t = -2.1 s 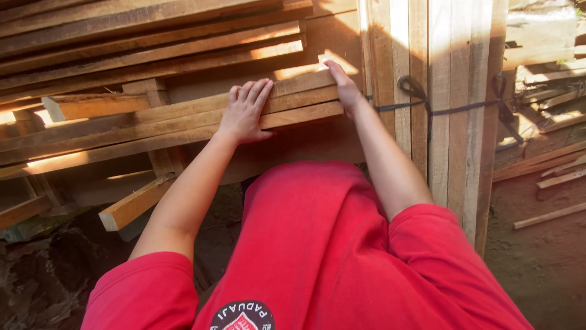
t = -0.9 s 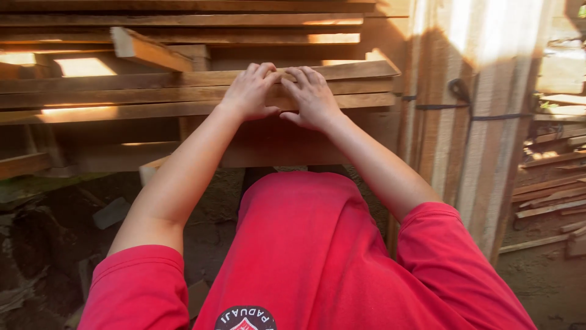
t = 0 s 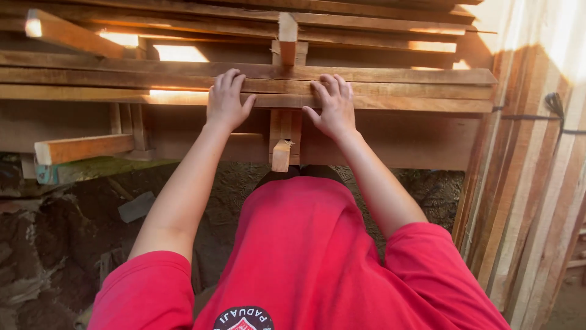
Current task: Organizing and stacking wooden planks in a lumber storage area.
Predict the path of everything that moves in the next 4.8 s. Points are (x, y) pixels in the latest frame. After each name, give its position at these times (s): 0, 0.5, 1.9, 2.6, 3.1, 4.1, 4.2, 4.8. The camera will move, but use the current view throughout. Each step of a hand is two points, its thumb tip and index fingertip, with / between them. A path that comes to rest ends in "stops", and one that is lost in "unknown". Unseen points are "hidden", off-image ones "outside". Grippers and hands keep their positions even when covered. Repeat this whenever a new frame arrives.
bunch of three long wooden planks: (183, 82) (168, 82) (181, 90) (186, 87) (184, 86) (174, 85) (170, 86) (187, 89)
left hand: (252, 98)/(243, 77) (240, 106)/(230, 76) (146, 76)/(177, 97) (166, 87)/(177, 92) (169, 88)/(177, 90) (177, 110)/(187, 125) (182, 118)/(175, 106) (187, 118)/(181, 71)
right hand: (304, 111)/(312, 82) (288, 99)/(296, 78) (197, 117)/(190, 64) (167, 86)/(194, 78) (166, 81)/(193, 77) (182, 110)/(194, 72) (190, 119)/(197, 72) (194, 116)/(198, 67)

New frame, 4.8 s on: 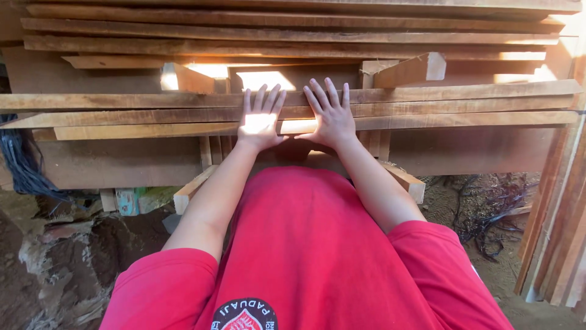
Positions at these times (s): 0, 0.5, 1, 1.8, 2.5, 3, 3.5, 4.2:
left hand: (287, 140)/(283, 93) (287, 129)/(282, 89) (284, 142)/(284, 93) (291, 114)/(291, 124) (297, 119)/(288, 116) (297, 114)/(287, 115) (303, 141)/(288, 128) (286, 138)/(285, 90)
right hand: (299, 139)/(307, 89) (296, 137)/(307, 85) (308, 141)/(305, 89) (301, 136)/(303, 88) (301, 103)/(310, 97) (300, 105)/(306, 82) (303, 136)/(307, 88) (300, 137)/(304, 87)

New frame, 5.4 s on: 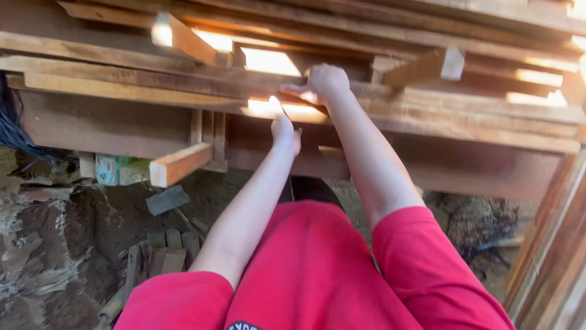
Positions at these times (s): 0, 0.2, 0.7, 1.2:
bunch of three long wooden planks: (284, 97) (280, 96) (277, 93) (263, 96)
left hand: (274, 96)/(271, 110) (284, 114)/(281, 118) (306, 119)/(299, 128) (246, 113)/(247, 77)
right hand: (299, 89)/(308, 85) (279, 92)/(306, 89) (289, 86)/(302, 66) (281, 118)/(292, 89)

